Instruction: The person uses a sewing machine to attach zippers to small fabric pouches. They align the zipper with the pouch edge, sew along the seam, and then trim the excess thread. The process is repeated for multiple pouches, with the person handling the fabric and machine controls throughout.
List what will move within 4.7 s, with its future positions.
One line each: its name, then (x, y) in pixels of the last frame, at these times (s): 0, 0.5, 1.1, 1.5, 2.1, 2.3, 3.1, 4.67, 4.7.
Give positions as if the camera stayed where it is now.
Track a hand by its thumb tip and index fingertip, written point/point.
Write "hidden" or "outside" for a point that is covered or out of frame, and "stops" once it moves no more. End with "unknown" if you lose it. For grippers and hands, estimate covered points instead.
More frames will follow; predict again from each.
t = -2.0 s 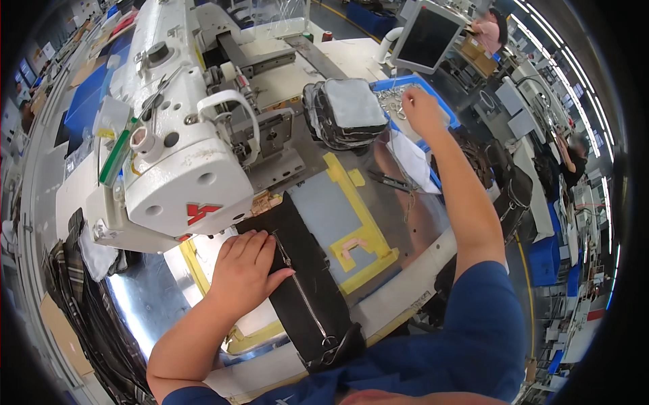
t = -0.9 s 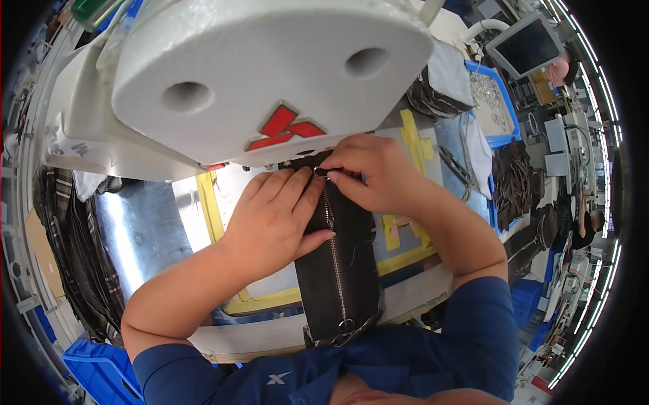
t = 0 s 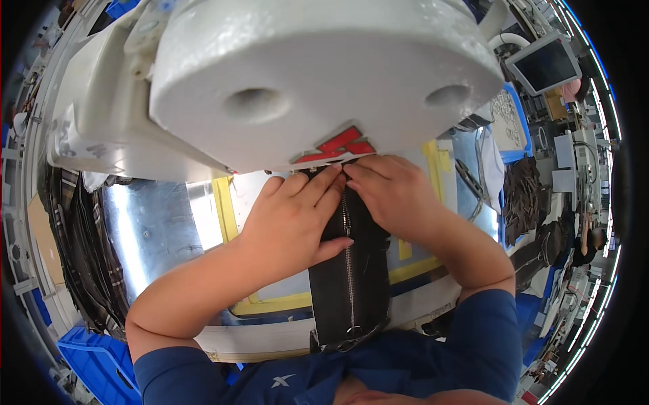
black zippered pouch panel: (349, 253) (350, 254) (334, 262) (323, 262) (325, 260) (326, 263) (329, 269) stops
left hand: (339, 243)/(337, 181) (336, 238)/(336, 181) (328, 220)/(317, 174) (324, 214)/(308, 179) (323, 222)/(309, 174) (326, 236)/(310, 170) (332, 260)/(304, 172) (320, 253)/(302, 165) (316, 254)/(299, 165)
right hand: (362, 187)/(350, 169) (358, 184)/(349, 167) (338, 177)/(332, 160) (334, 180)/(330, 172) (326, 195)/(328, 169) (322, 227)/(328, 166) (318, 235)/(328, 166) (322, 255)/(330, 237) (324, 259)/(330, 245)

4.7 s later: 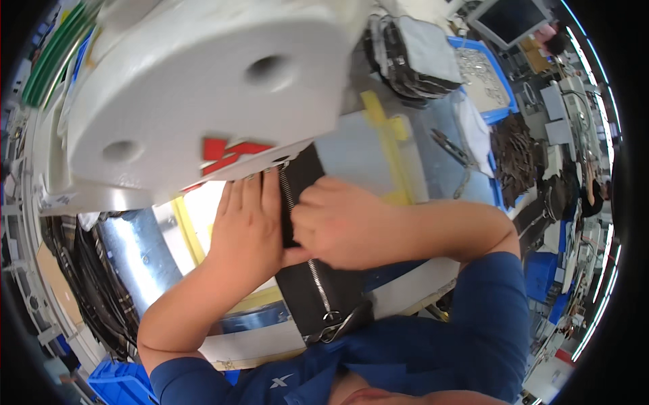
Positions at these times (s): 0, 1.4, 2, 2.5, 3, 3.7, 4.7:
black zippered pouch panel: (314, 267) (321, 309) (323, 302) (323, 302) (323, 302) (323, 302) (321, 296)
white-lined fabric end piece: (427, 49) (308, 257) (301, 260) (309, 263) (309, 263) (309, 265) (300, 246)
left hand: (304, 250)/(269, 167) (281, 218)/(273, 186) (270, 235)/(276, 214) (282, 241)/(278, 221) (276, 235)/(275, 223) (280, 235)/(279, 222) (268, 199)/(262, 199)
right hand: (309, 254)/(313, 239) (335, 202)/(335, 180) (311, 226)/(304, 217) (309, 228)/(303, 222) (308, 228)/(304, 221) (305, 226)/(305, 219) (294, 195)/(294, 190)

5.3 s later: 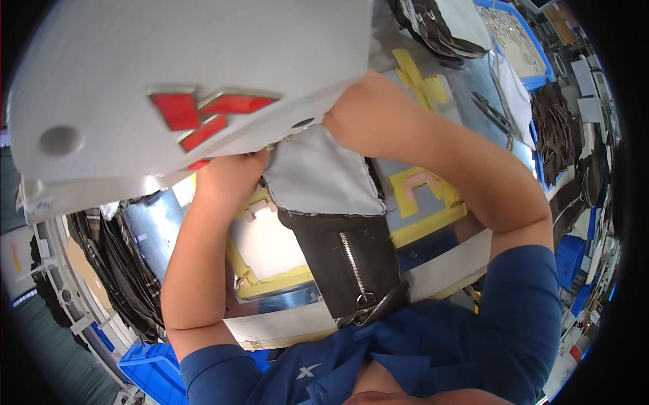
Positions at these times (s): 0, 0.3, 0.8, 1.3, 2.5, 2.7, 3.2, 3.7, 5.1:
black zippered pouch panel: (343, 238) (340, 232) (343, 239) (344, 227) (346, 224) (345, 225) (347, 229) (350, 237) (349, 242)
white-lined fabric end piece: (320, 174) (321, 172) (314, 179) (324, 163) (328, 162) (328, 165) (328, 166) (342, 168) (324, 166)
left hand: (267, 137)/(261, 123) (263, 139)/(264, 123) (264, 135)/(253, 119) (271, 133)/(263, 117) (271, 140)/(262, 121) (267, 144)/(261, 125) (268, 208)/(251, 178) (348, 225)/(331, 172) (332, 237)/(322, 177)
right hand: (314, 118)/(329, 114) (317, 115)/(325, 113) (312, 111)/(324, 110) (315, 106)/(326, 98) (325, 109)/(343, 106) (331, 109)/(342, 107) (330, 107)/(349, 107) (332, 104)/(333, 98) (329, 117)/(316, 102)

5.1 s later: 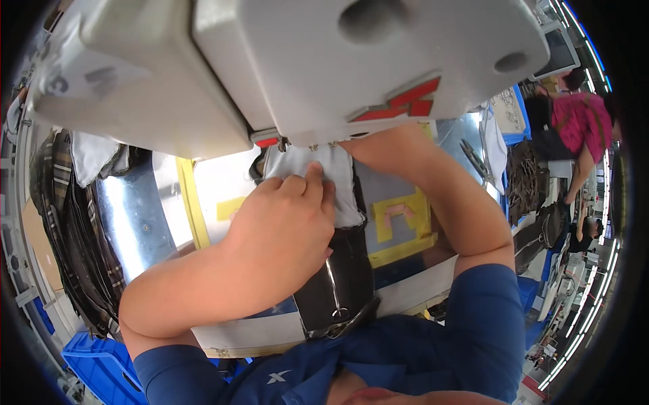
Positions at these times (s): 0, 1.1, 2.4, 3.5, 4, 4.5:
black zippered pouch panel: (341, 253) (336, 239) (503, 277) hidden hidden hidden
white-lined fabric end piece: (322, 180) (331, 174) (556, 206) hidden hidden hidden
black zippered panel with plaid lining: hidden hidden hidden hidden (74, 247) (56, 264)
left hand: (319, 249)/(319, 189) (341, 325)/(358, 302) (351, 342)/(362, 342) (105, 232)/(93, 228) (64, 258)/(64, 261) (28, 268)/(34, 262)
right hand: (336, 135)/(325, 119) (353, 123)/(352, 120) (575, 211)/(575, 208) unknown

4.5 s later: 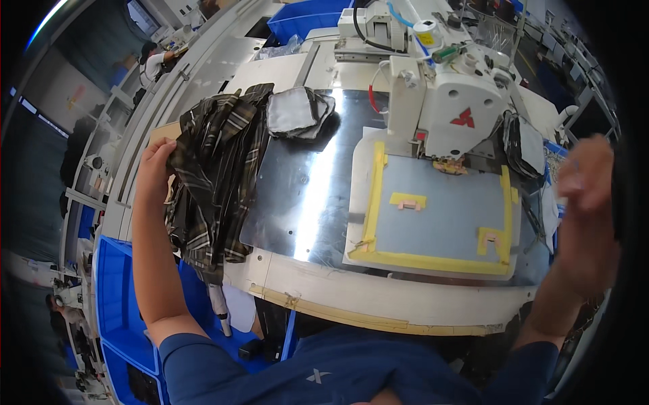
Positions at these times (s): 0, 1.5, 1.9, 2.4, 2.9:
black zippered panel with plaid lining: (201, 162) (408, 243) (464, 213) (443, 232) (454, 246)
left hand: (173, 144)/(180, 146) (410, 254)/(422, 211) (458, 214)/(469, 190) (445, 217)/(448, 201) (444, 256)/(451, 230)

